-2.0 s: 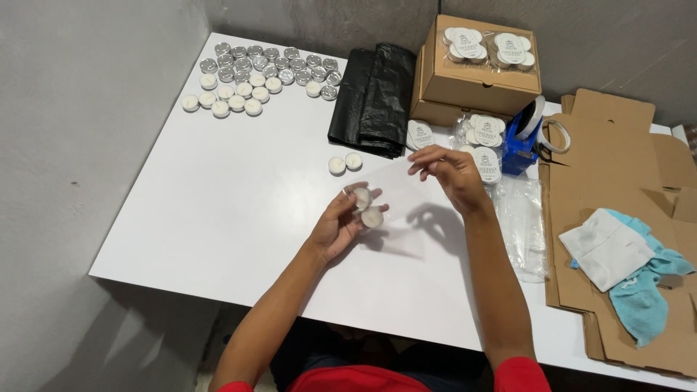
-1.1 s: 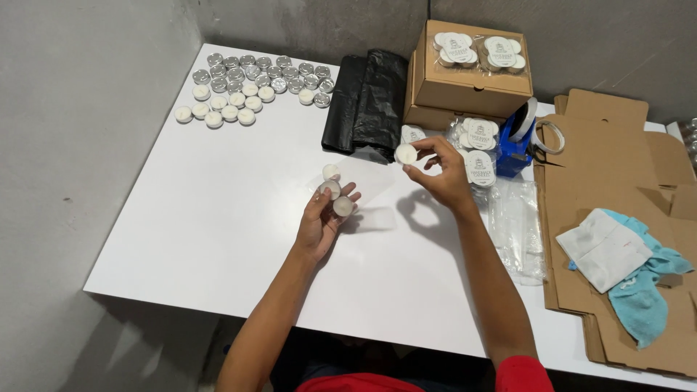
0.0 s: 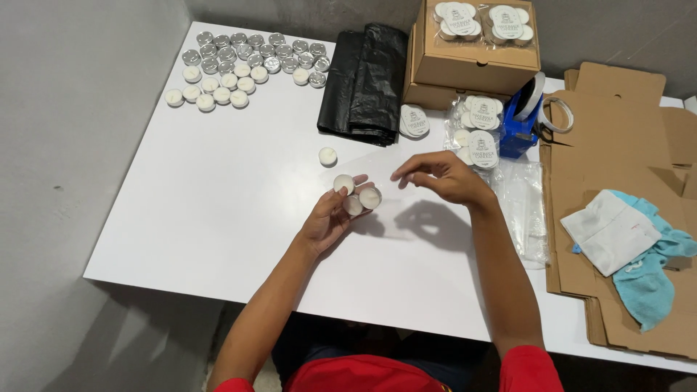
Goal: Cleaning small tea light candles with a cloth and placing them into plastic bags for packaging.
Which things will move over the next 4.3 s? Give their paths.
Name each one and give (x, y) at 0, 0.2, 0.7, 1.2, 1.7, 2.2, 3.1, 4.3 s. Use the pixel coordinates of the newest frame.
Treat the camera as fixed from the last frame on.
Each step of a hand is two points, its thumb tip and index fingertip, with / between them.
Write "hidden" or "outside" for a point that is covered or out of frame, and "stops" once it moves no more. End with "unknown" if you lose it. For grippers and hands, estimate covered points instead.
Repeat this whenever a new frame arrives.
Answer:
clear plastic bag of tea lights: (365, 196) (349, 189) (322, 170) (345, 180) (359, 188) (366, 195) (385, 195) (399, 203)
white tea light candle: (370, 197) (355, 188) (334, 172) (354, 184) (370, 195) (380, 206) (394, 214) (410, 220)
white tea light candle: (328, 156) (328, 156) (328, 156) (393, 139) (402, 167) (382, 184) (402, 193) (409, 203)
left hand: (344, 186)/(363, 177) (331, 181)/(346, 167) (308, 168)/(320, 156) (328, 176)/(343, 167) (342, 184)/(356, 174) (361, 195)/(373, 183) (364, 189)/(376, 177) (382, 188)/(403, 184)
right hand: (406, 178)/(395, 176) (413, 145)/(407, 140) (338, 167)/(343, 152) (393, 155)/(398, 129) (403, 184)/(406, 159) (389, 197)/(379, 168) (407, 179)/(401, 177) (430, 122)/(433, 114)

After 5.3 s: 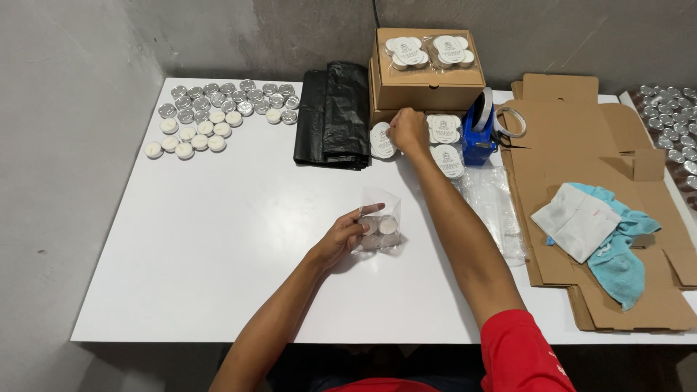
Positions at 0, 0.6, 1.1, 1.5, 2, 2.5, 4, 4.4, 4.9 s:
clear plastic bag of tea lights: (379, 226) (381, 227) (382, 233) (382, 232) (379, 234) (383, 232) (397, 233) (397, 236) (402, 242)
printed paper label: (382, 139) (392, 176) (382, 216) (381, 227) (380, 233) (384, 233) (400, 236) (399, 239) (404, 246)
left hand: (370, 230)/(385, 208) (371, 240)/(388, 210) (368, 243)/(382, 212) (367, 242)/(381, 211) (368, 240)/(381, 209) (372, 237)/(384, 205) (378, 233)/(376, 218) (377, 232)/(380, 218) (389, 248)/(387, 233)
right hand: (391, 132)/(393, 128) (404, 172)/(395, 153) (390, 202)/(385, 198) (388, 212)/(378, 209) (386, 218)/(383, 217) (395, 242)/(392, 204) (411, 224)/(411, 219) (415, 226)/(409, 220) (411, 235)/(406, 218)

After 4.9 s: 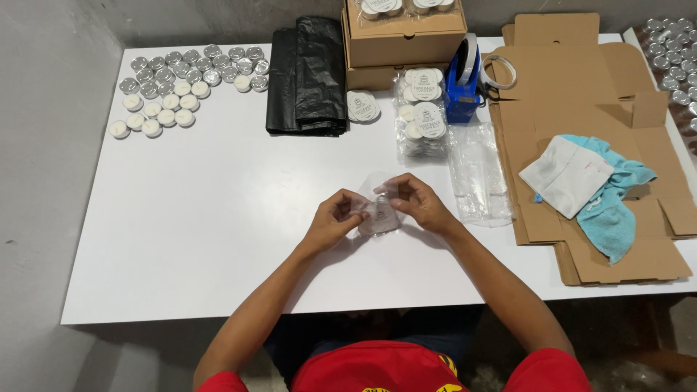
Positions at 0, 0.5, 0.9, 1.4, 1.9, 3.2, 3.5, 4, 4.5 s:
left hand: (367, 218)/(365, 203) (372, 225)/(370, 198) (370, 223)/(363, 203) (363, 207)/(365, 195) (358, 203)/(359, 193) (351, 216)/(353, 184) (352, 217)/(353, 191) (357, 209)/(357, 197) (363, 217)/(357, 188)
right hand: (388, 203)/(383, 185) (384, 206)/(377, 193) (383, 209)/(375, 195) (387, 196)/(378, 191) (388, 194)/(387, 190) (395, 190)/(394, 188) (393, 190)/(393, 187) (396, 191)/(391, 187) (392, 199)/(388, 196)

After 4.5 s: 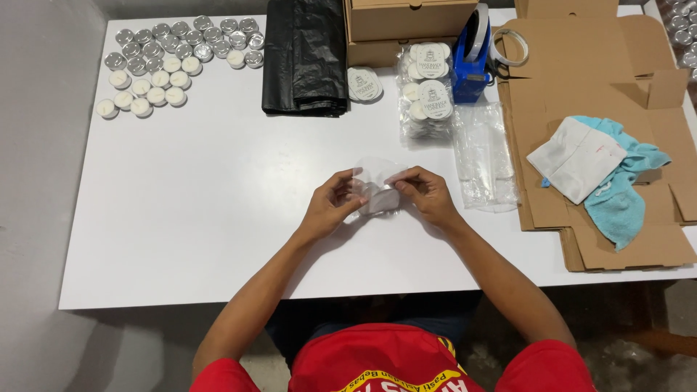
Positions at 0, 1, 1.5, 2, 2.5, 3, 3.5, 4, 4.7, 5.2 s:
clear plastic bag of tea lights: (378, 194) (378, 194) (381, 195) (380, 194) (388, 214) (381, 211) (382, 215) (380, 207) (382, 190) (362, 180)
printed paper label: (380, 198) (380, 197) (382, 199) hidden hidden hidden hidden (382, 208) (389, 187) hidden
left hand: (365, 202)/(359, 171) (359, 201)/(366, 183) (360, 196)/(360, 189) (357, 201)/(358, 196) (361, 222)/(362, 218) (360, 216)/(359, 215) (372, 220)/(373, 190) (366, 212)/(365, 199) (383, 196)/(377, 180) (363, 190)/(358, 179)
right hand: (395, 182)/(391, 180) (394, 190)/(390, 181) (401, 186)/(399, 178) (401, 193)/(404, 186) (408, 210)/(416, 218) (410, 204)/(398, 203) (395, 218)/(391, 210) (395, 210)/(392, 196) (394, 186)/(399, 167) (480, 64)/(483, 67)

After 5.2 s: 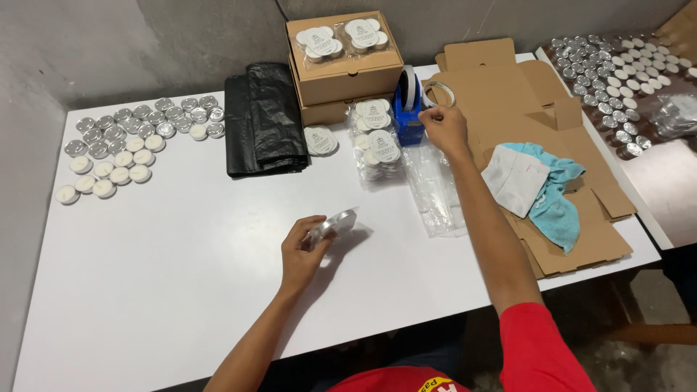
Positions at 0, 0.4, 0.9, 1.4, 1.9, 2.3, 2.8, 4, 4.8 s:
clear plastic bag of tea lights: (331, 228) (333, 233) (329, 232) (326, 226) (328, 227) (347, 243) (355, 255) (358, 253) (351, 244)
left hand: (334, 236)/(327, 226) (335, 236)/(329, 232) (330, 234)/(323, 232) (325, 232)/(318, 227) (328, 232)/(321, 228) (335, 252)/(343, 246) (352, 261)/(358, 259) (351, 257)/(352, 247) (321, 233)/(327, 231)
right hand: (418, 113)/(421, 115) (416, 114)/(418, 117) (422, 123)/(426, 129) (423, 131)/(424, 138) (411, 139)/(409, 140) (399, 185)/(396, 194) (355, 247)/(354, 247) (363, 258)/(359, 245) (356, 238)/(358, 230)

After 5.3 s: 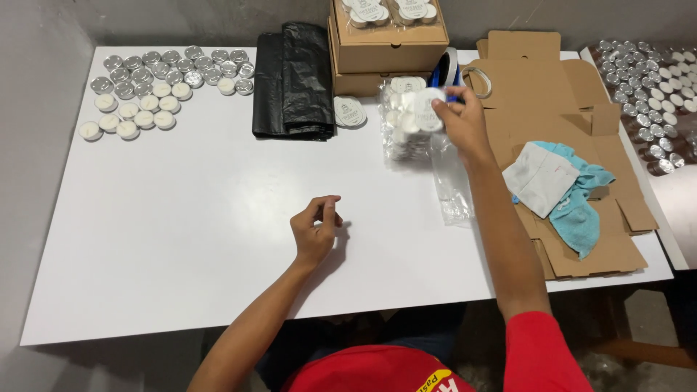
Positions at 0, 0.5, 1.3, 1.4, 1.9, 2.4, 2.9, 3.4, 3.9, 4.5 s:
clear plastic bag of tea lights: (419, 110) (413, 91) stops
printed paper label: (429, 109) (420, 89) stops
blue and white cloth: (559, 188) (559, 188) (560, 187) (569, 188) (502, 240) (348, 244) (352, 237) (369, 241) stops
white tea light candle: (163, 120) (163, 120) (163, 120) (163, 120) (163, 120) (165, 121) (283, 151) (359, 178) (353, 181) (357, 186)
left hand: (330, 200)/(340, 202) (339, 209)/(345, 211) (340, 210)/(346, 208) (335, 210)/(342, 208) (207, 168)/(197, 164) (181, 123)/(158, 126) (291, 161)/(277, 146) (360, 188)/(352, 169) (356, 192)/(347, 173) (362, 199)/(349, 181)
right hand: (431, 102)/(441, 92) (430, 78)/(445, 77) (619, 167)/(618, 171) (644, 177)/(645, 180) (555, 200)/(560, 198) (382, 180)/(370, 180) (364, 178)/(359, 164) (365, 189)/(356, 169) (356, 191)/(351, 187) (364, 191)/(353, 187)

